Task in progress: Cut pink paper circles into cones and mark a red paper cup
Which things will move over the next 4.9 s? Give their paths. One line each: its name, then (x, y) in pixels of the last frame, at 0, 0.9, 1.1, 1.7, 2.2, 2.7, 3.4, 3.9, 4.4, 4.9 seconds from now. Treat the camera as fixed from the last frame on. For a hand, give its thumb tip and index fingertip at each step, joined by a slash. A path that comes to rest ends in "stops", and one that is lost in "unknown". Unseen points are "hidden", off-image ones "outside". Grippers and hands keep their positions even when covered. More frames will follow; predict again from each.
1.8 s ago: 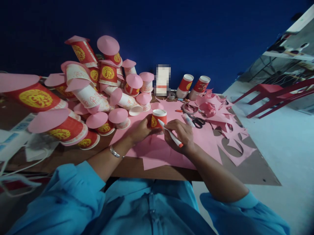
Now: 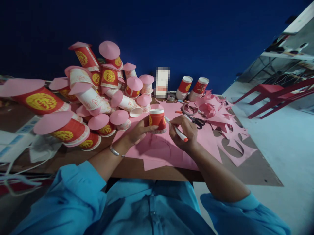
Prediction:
white marker with orange end: (177, 130) (178, 133) (172, 137) (170, 135) (170, 138) (169, 138) (172, 136) (174, 134) stops
right hand: (172, 125)/(169, 125) (173, 128)/(171, 130) (167, 131)/(165, 132) (165, 131)/(161, 131) (165, 132)/(163, 134) (165, 132)/(164, 136) (168, 131)/(165, 134) (170, 129)/(167, 132) stops

